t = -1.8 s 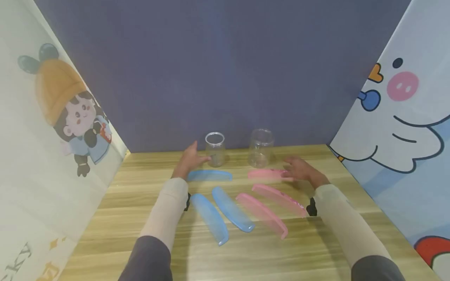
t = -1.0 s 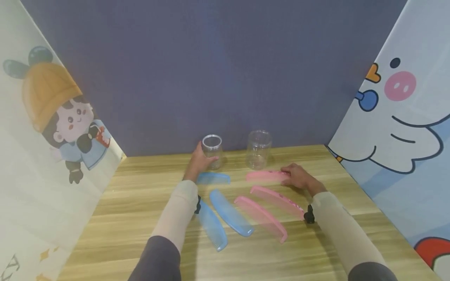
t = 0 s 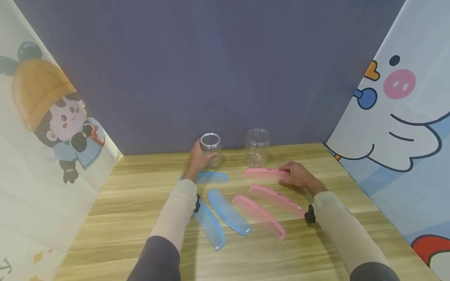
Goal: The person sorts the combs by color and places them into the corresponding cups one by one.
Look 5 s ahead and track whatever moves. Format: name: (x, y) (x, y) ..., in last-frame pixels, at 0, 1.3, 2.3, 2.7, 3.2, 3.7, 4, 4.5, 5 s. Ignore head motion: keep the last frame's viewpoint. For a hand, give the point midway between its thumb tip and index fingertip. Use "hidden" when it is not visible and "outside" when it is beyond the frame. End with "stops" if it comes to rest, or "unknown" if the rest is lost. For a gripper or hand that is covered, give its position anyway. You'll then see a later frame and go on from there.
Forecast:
small pink comb: (266, 174) (264, 163) (255, 140) (247, 136) (233, 134) (226, 134) (224, 132) (213, 143) (213, 143)
right hand: (282, 177) (281, 167) (272, 144) (263, 138) (250, 135) (239, 129) (235, 125) (226, 127) (236, 138)

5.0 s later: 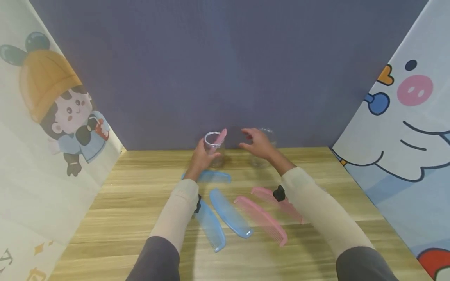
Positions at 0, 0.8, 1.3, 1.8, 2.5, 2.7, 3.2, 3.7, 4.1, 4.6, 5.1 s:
large pink comb: (279, 204) (279, 204) (279, 204) (279, 203) (278, 201) (278, 199) (278, 194) (274, 189) (271, 181) (265, 163) (254, 143)
right hand: (242, 138) (270, 176) (281, 196) (291, 215) (291, 210) (290, 208) (291, 201) (289, 195) (285, 185) (279, 168) (269, 148)

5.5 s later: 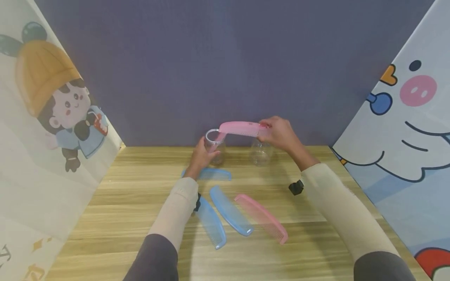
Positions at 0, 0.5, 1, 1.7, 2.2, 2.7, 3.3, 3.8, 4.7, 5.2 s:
large pink comb: (247, 130) (237, 125) (232, 123) (219, 137) stops
large pink comb: (264, 216) (264, 216) (264, 216) (264, 216) (264, 216) (264, 216) (264, 216) (263, 216) (266, 211) (267, 198)
right hand: (261, 131) (251, 116) (242, 108) (236, 114) (247, 143) (263, 179) (274, 219) (275, 233) (282, 220) (284, 206)

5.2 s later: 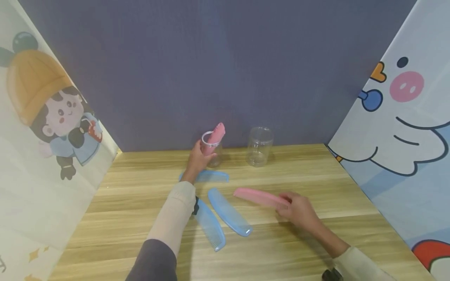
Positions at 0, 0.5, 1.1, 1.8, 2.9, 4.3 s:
large pink comb: (264, 198) (263, 192) (262, 191) (264, 184) (254, 139) (226, 124)
right hand: (281, 205) (280, 194) (276, 196) (279, 187) (271, 142) (238, 113)

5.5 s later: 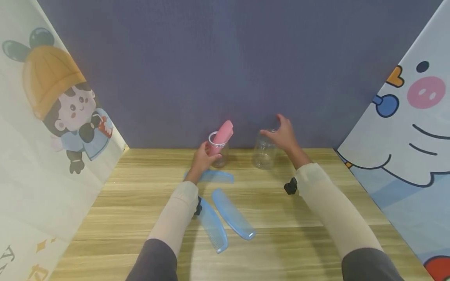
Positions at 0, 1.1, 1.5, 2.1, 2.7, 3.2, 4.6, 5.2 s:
small blue comb: (212, 176) (212, 176) (209, 177) (212, 177) (212, 172) (212, 171) (224, 152) (238, 140)
left hand: (216, 148) (196, 176) (195, 178) (196, 180) (199, 175) (199, 174) (212, 153) (225, 140)

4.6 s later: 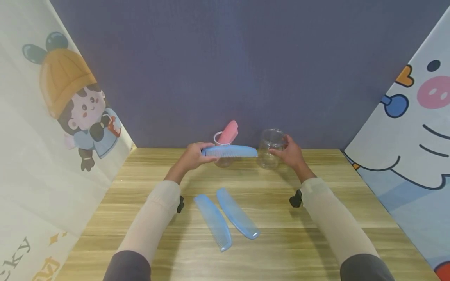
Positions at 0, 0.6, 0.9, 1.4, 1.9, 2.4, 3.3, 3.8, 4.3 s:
small blue comb: (229, 151) (243, 140) (247, 137) (255, 132) (270, 143) stops
left hand: (217, 153) (230, 140) (236, 136) (248, 126) (252, 133) (244, 152) (227, 182) (227, 195) (230, 199)

